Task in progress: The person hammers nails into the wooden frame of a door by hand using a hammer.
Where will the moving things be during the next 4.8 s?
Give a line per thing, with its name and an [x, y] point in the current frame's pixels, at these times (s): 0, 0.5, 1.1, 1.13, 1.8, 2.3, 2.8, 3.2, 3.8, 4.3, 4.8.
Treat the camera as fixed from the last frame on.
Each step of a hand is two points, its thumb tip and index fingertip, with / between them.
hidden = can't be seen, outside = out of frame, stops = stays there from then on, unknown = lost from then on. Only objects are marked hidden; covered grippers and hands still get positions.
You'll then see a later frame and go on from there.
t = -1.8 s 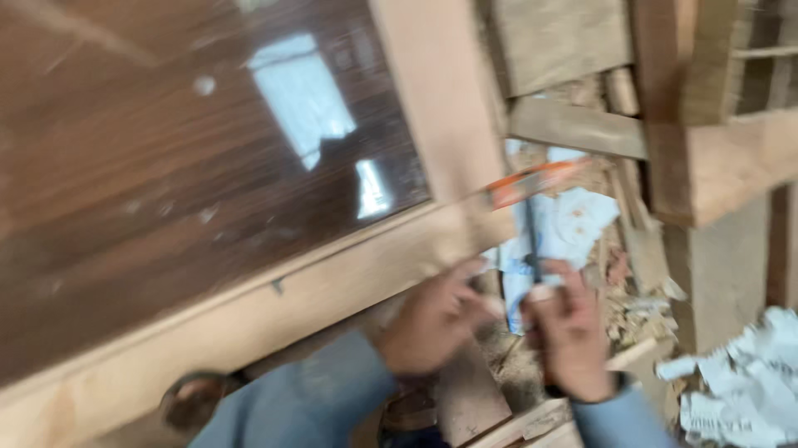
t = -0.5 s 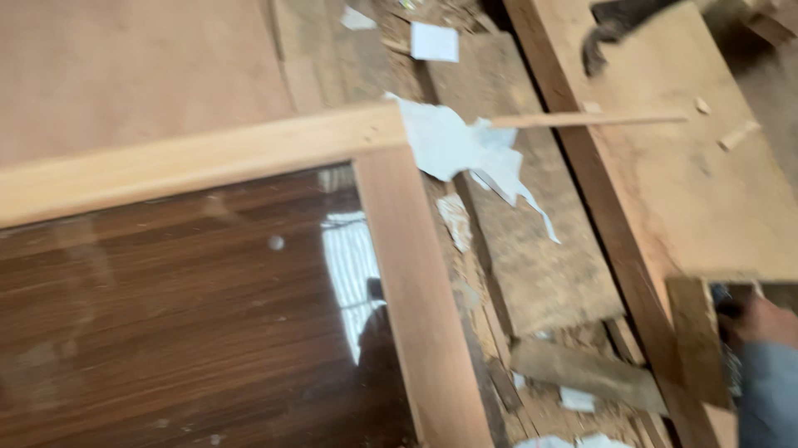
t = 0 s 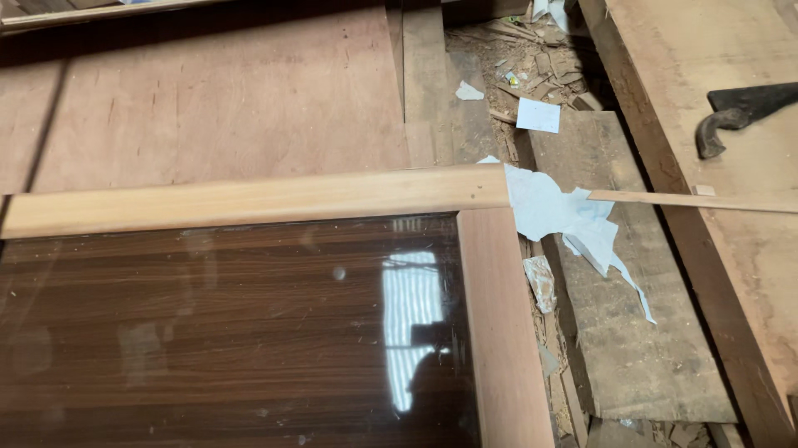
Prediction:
small metal nail: hidden hidden outside outside [404, 419] [404, 417] [407, 414] [403, 415] [415, 421] stops
left hand: outside/[464, 427] outside outside outside [398, 419]/[399, 418] [394, 416]/[396, 417] [393, 410]/[396, 417] [388, 409]/[393, 416] [402, 427]/[394, 425] [404, 423]/[397, 426] [401, 424]/[399, 430]

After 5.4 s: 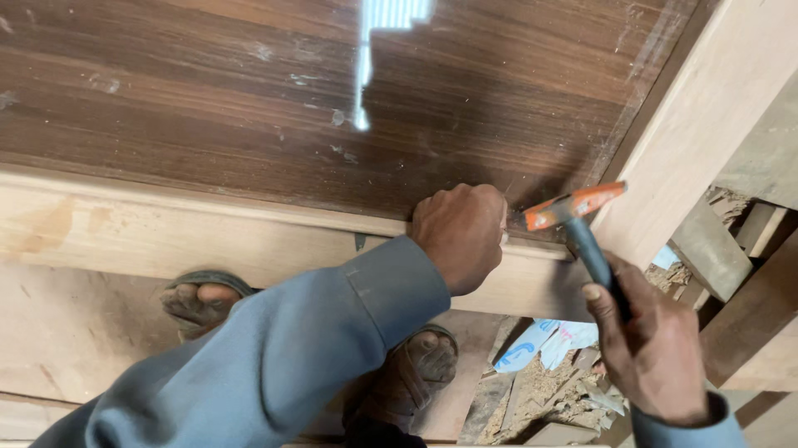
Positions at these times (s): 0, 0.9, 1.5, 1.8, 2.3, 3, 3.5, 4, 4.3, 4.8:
orange and black hammer: [598, 271] [608, 239] [622, 237] [606, 240] [613, 231] [610, 229] [658, 210] [606, 233] [595, 236] [641, 207]
left hand: [492, 236]/[485, 244] [492, 236]/[486, 241] [492, 241]/[474, 252] [472, 232]/[466, 228] [473, 229]/[482, 209] [476, 235]/[474, 231] [474, 233]/[473, 231] [473, 233]/[474, 224] [473, 234]/[472, 228] [478, 236]/[466, 235]
right hand: [592, 287]/[601, 261] [602, 254]/[608, 228] [612, 254]/[617, 231] [594, 255]/[599, 225] [612, 248]/[606, 219] [612, 243]/[607, 223] [627, 230]/[622, 204] [599, 244]/[601, 219] [609, 238]/[606, 218] [617, 228]/[616, 215]

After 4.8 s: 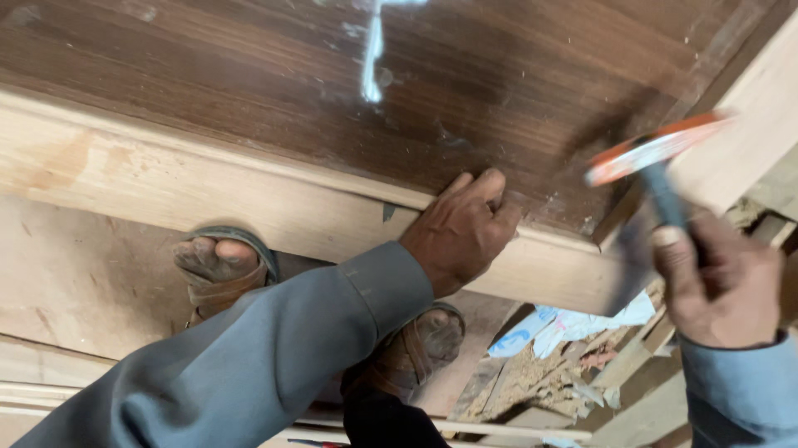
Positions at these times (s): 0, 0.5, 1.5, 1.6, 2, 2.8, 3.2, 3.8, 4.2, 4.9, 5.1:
orange and black hammer: [673, 221] [654, 232] [676, 230] [704, 226] [668, 241] [606, 249] [610, 246] [733, 220] [746, 209] [671, 219] [615, 252]
right hand: [647, 239]/[643, 226] [648, 239]/[644, 216] [644, 238]/[649, 209] [659, 236]/[659, 208] [649, 238]/[651, 209] [622, 247]/[625, 219] [618, 248]/[621, 228] [673, 242]/[671, 221] [677, 233]/[674, 212] [646, 241]/[650, 212] [635, 241]/[637, 216]

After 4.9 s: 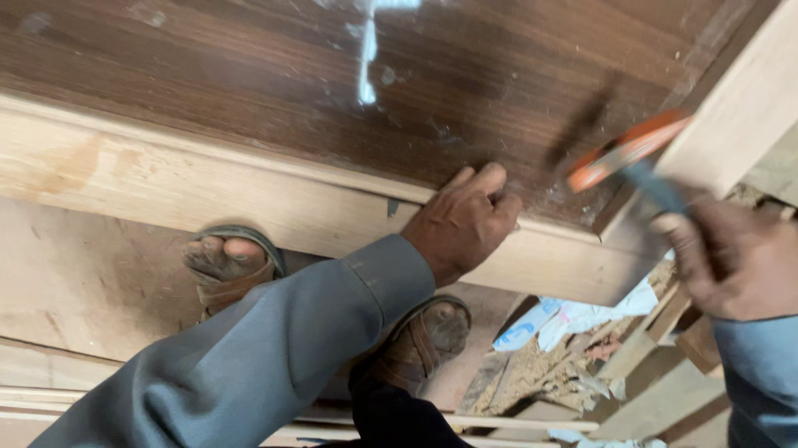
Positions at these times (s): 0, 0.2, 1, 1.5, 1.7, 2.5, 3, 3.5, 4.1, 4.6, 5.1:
orange and black hammer: [676, 209] [619, 244] [619, 247] [654, 215] [640, 238] [600, 319] [469, 336] [629, 286] [611, 256] [660, 237] [626, 264]
left hand: [506, 216]/[493, 222] [512, 226]/[495, 226] [517, 233]/[502, 224] [518, 232]/[498, 230] [517, 236]/[496, 236] [501, 227]/[520, 223] [504, 247]/[511, 230] [502, 247]/[490, 231] [505, 237]/[485, 228] stops
right hand: [650, 232]/[654, 203] [639, 232]/[641, 207] [633, 242]/[638, 219] [656, 242]/[658, 220] [655, 244]/[653, 215] [579, 322]/[574, 320] [460, 343]/[473, 319] [624, 308]/[631, 290] [649, 275]/[643, 271] [663, 271]/[653, 243] [669, 272]/[662, 244]

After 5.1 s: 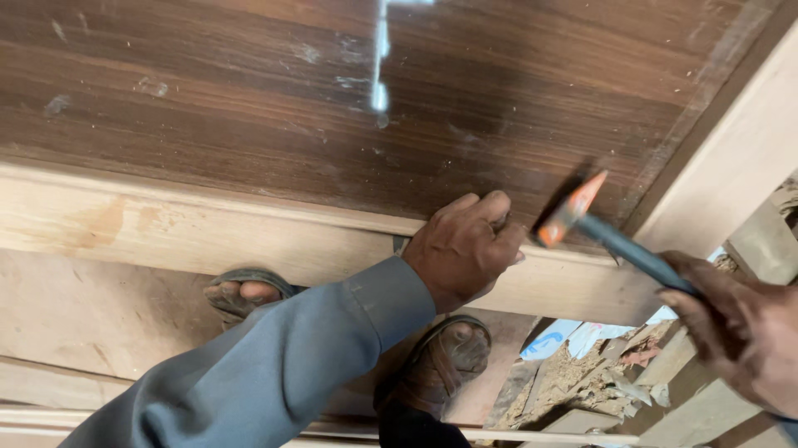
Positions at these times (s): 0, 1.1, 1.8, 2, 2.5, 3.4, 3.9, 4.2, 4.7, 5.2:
orange and black hammer: [655, 268] [542, 334] [642, 250] [665, 230] [637, 252] [669, 231] [748, 215] [621, 267] [526, 328] [533, 328]
left hand: [519, 255]/[498, 245] [495, 254]/[518, 236] [514, 259]/[500, 245] [517, 259]/[500, 244] [512, 257]/[495, 243] [512, 259]/[498, 243] [512, 260]/[493, 246] [507, 259]/[503, 242] [501, 250]/[509, 236] [475, 256]/[496, 238]
right hand: [704, 274]/[694, 243] [520, 351]/[524, 332] [649, 278]/[652, 269] [672, 253]/[673, 264] [662, 289]/[654, 267] [668, 269]/[668, 257] [673, 264]/[674, 256] [619, 295]/[622, 280] [507, 339]/[523, 323] outside

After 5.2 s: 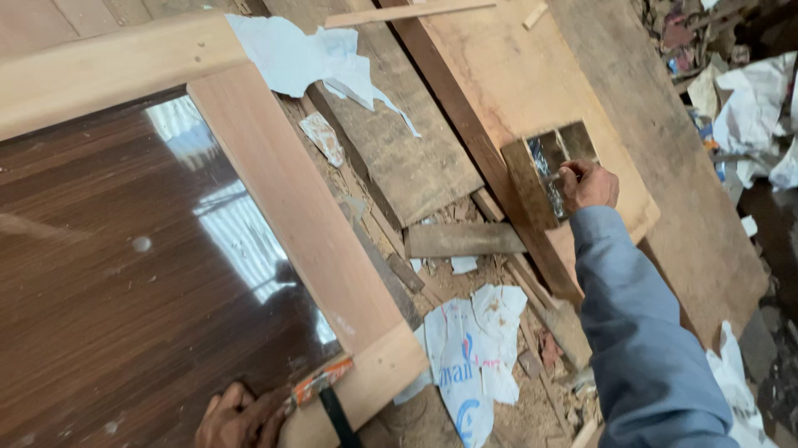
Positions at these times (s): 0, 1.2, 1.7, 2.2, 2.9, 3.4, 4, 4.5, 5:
small metal nail: hidden hidden hidden hidden [163, 386] [185, 382] [207, 384] [198, 398] [223, 389]
left hand: [283, 411]/[286, 384] [295, 410]/[294, 389] [319, 408]/[317, 388] [320, 389]/[315, 365] [156, 431]/[164, 425] [150, 415]/[175, 395] [200, 403]/[204, 395] [191, 401]/[195, 397] [214, 389]/[218, 390]

